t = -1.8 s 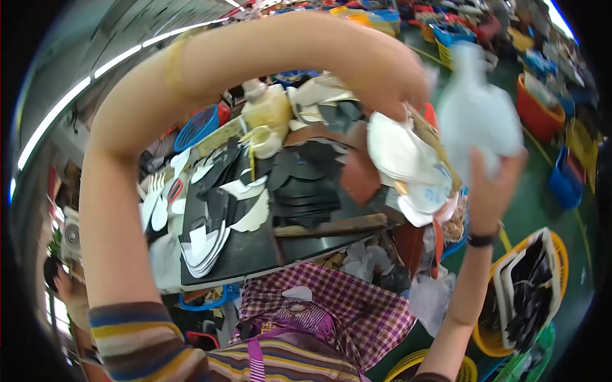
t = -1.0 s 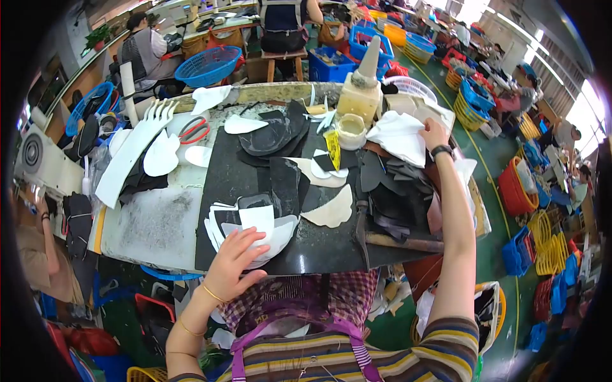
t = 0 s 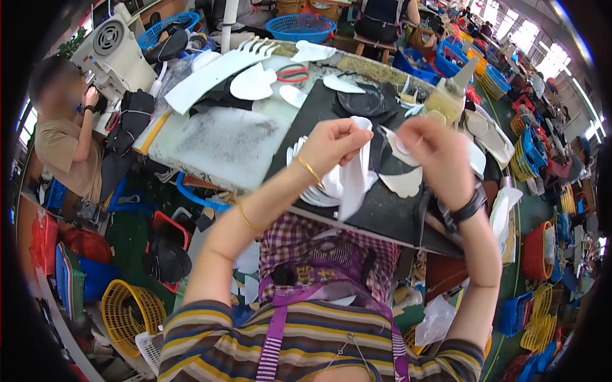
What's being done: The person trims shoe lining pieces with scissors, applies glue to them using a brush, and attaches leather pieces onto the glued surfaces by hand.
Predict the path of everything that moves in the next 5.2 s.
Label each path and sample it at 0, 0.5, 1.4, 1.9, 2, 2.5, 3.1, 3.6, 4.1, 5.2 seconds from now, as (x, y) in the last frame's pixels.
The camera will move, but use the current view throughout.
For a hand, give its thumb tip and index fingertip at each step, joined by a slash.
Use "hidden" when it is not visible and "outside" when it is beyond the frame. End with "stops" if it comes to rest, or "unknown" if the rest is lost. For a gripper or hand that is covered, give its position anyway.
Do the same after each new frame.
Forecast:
large white winged lining piece: (354, 167) (353, 138) (264, 180) (331, 178) (333, 178) (332, 169) stops
left hand: (369, 133)/(359, 148) (340, 165)/(337, 172) (204, 158)/(233, 132) (303, 163)/(302, 139) (302, 156)/(302, 141) (301, 152)/(290, 131) (296, 150)/(289, 124) (310, 173)/(317, 159) (297, 159)/(310, 149) (305, 185)/(315, 179)
right hand: (398, 144)/(404, 134) (369, 100)/(371, 102) (325, 186)/(311, 170) (356, 183)/(361, 180) (361, 178)/(367, 177) (356, 163)/(360, 166) (356, 165)/(359, 170) (357, 160)/(359, 165) (358, 154)/(359, 160) (355, 166)/(359, 162)

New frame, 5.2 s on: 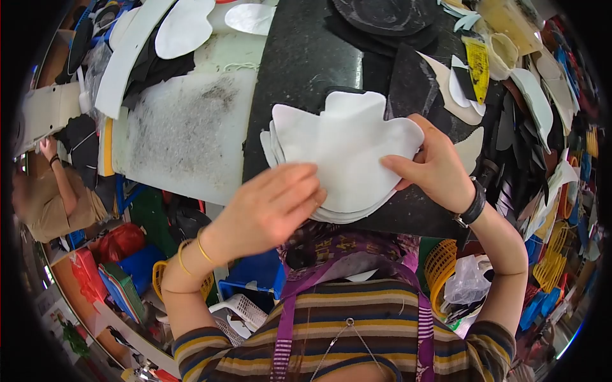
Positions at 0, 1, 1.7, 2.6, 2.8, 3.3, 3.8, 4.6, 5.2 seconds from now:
large white winged lining piece: (342, 153) (341, 163) (353, 164) (349, 187) (349, 183) (335, 171) (367, 211) stops
black leather vamp piece: (384, 11) (384, 11) (384, 11) (384, 11) (384, 11) (384, 11) (381, 6) (360, 154) (340, 156)
small white half-oval patch: hidden hidden hidden hidden hidden hidden hidden (473, 89) (447, 103)
left hand: (303, 207)/(317, 196) (367, 214)/(371, 179) (348, 179)/(351, 137) (348, 164)/(349, 141) (327, 173)/(331, 155) (303, 123)/(310, 105) (361, 3)/outside (348, 216)/(352, 215) (442, 111)/(425, 127)
right hand: (386, 158)/(392, 139) (400, 122)/(415, 100) (369, 112)/(376, 84) (379, 167)/(372, 157) (376, 167)/(363, 153) (374, 153)/(356, 118) (455, 41)/(451, 28) (486, 109)/(492, 107) (493, 135)/(484, 129)

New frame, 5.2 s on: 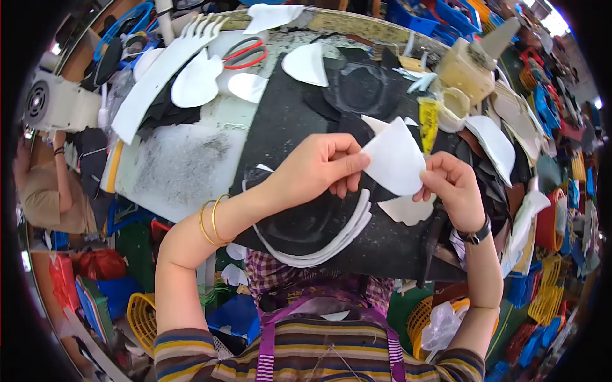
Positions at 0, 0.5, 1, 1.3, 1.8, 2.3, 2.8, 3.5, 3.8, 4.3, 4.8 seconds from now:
small white half-oval patch: (394, 158) (322, 243) (349, 188) (308, 199) (312, 201) (302, 197) stops
small half-oval backing paper: hidden hidden (299, 314) (297, 300) stops
white half-moon toe patch: (306, 65) (306, 65) (306, 65) (306, 65) (306, 65) (306, 65) (306, 65) (326, 91) (278, 101) (268, 86) (265, 90)
left hand: (368, 159)/(359, 174) (298, 209)/(309, 222) (283, 307)/(263, 295) (290, 269)/(290, 246) (287, 265)/(289, 242) (318, 265)/(303, 227) (270, 145)/(271, 134) (283, 108)/(294, 119) (250, 126)/(260, 130) (249, 129)/(245, 122) (243, 131)/(240, 127)
right hand: (424, 174)/(418, 172) (327, 206)/(313, 162) (313, 172)/(316, 168) (277, 192)/(278, 183) (293, 192)/(288, 168) (366, 181)/(356, 165) (483, 143)/(484, 137) (327, 105)/(333, 61) (267, 135)/(259, 114) (259, 111)/(253, 111) (251, 112)/(247, 109)

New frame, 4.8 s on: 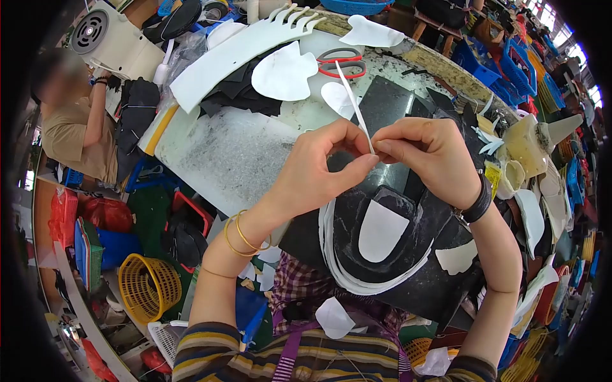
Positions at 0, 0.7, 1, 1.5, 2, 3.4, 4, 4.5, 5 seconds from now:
white half-moon toe patch: (356, 108) (359, 106) (386, 97) (382, 189) (369, 250) stops
half-moon backing paper: hidden hidden (279, 116) (331, 117) stops
large white winged lining piece: hidden hidden hidden hidden hidden hidden (538, 223) (432, 279) (425, 178)
left hand: (369, 161)/(364, 153) (359, 148)/(358, 147) (232, 109)/(246, 109) (360, 186)/(372, 178) (355, 225)/(359, 203) (351, 298)/(366, 268) (385, 263)/(382, 251) (378, 250)/(379, 254) (396, 222)/(383, 212)
right hand: (385, 146)/(376, 139) (379, 140)/(371, 140) (413, 92)/(408, 99) (399, 198)/(397, 158) (389, 252)/(393, 248) (390, 211)/(398, 196) (549, 216)/(551, 220) (466, 302)/(476, 297) (426, 250)/(430, 228)

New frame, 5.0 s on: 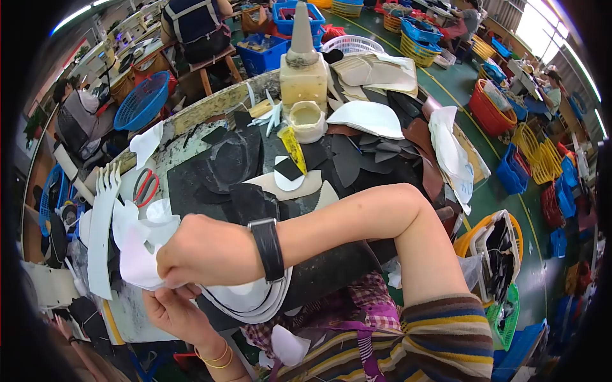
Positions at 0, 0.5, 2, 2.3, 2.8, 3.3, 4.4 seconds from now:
large white winged lining piece: (145, 256) (173, 231) (229, 272) (226, 272) (231, 274) (231, 274) (229, 268)
left hand: (155, 287)/(168, 280) (193, 360)/(198, 360) (207, 282)/(186, 268) (204, 279)/(185, 266) (207, 278)/(187, 264) (247, 309)/(242, 292) (250, 291)/(252, 270)
right hand: (175, 287)/(177, 271) (159, 221)/(160, 209) (250, 255)/(259, 254) (247, 253)/(256, 253) (250, 257)/(258, 256) (250, 255)/(252, 245) (238, 242)/(224, 226)

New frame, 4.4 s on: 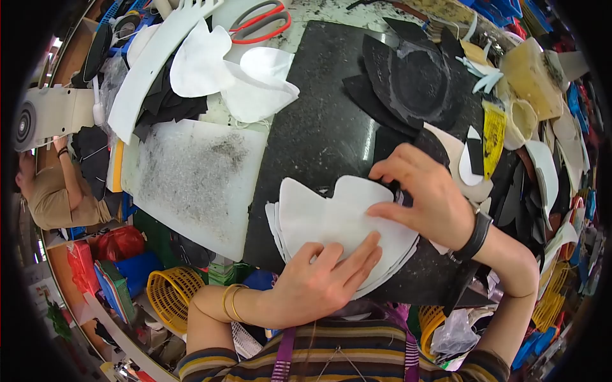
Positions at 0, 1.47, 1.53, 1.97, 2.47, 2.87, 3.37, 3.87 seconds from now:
red-handled scissors: (257, 23) (257, 23) (257, 23) (257, 23) (257, 23) (251, 28) (255, 44) (387, 203)
large white winged lining piece: (342, 229) (341, 229) (341, 229) (351, 244) (347, 246) (340, 249) (327, 236) (315, 240)
left hand: (347, 272)/(370, 250) (286, 203)/(290, 191) (287, 205)/(290, 194) (302, 214)/(302, 205) (292, 213)/(294, 203) (282, 213)/(289, 198) (279, 212)/(280, 201) (274, 204)/(273, 187)
right hand: (383, 207)/(382, 174) (522, 280)/(533, 258) (527, 275)/(540, 254) (547, 255)/(563, 244) (560, 229)/(578, 206) (290, 22)/(257, 14) (261, 35)/(248, 25) (404, 225)/(390, 183)

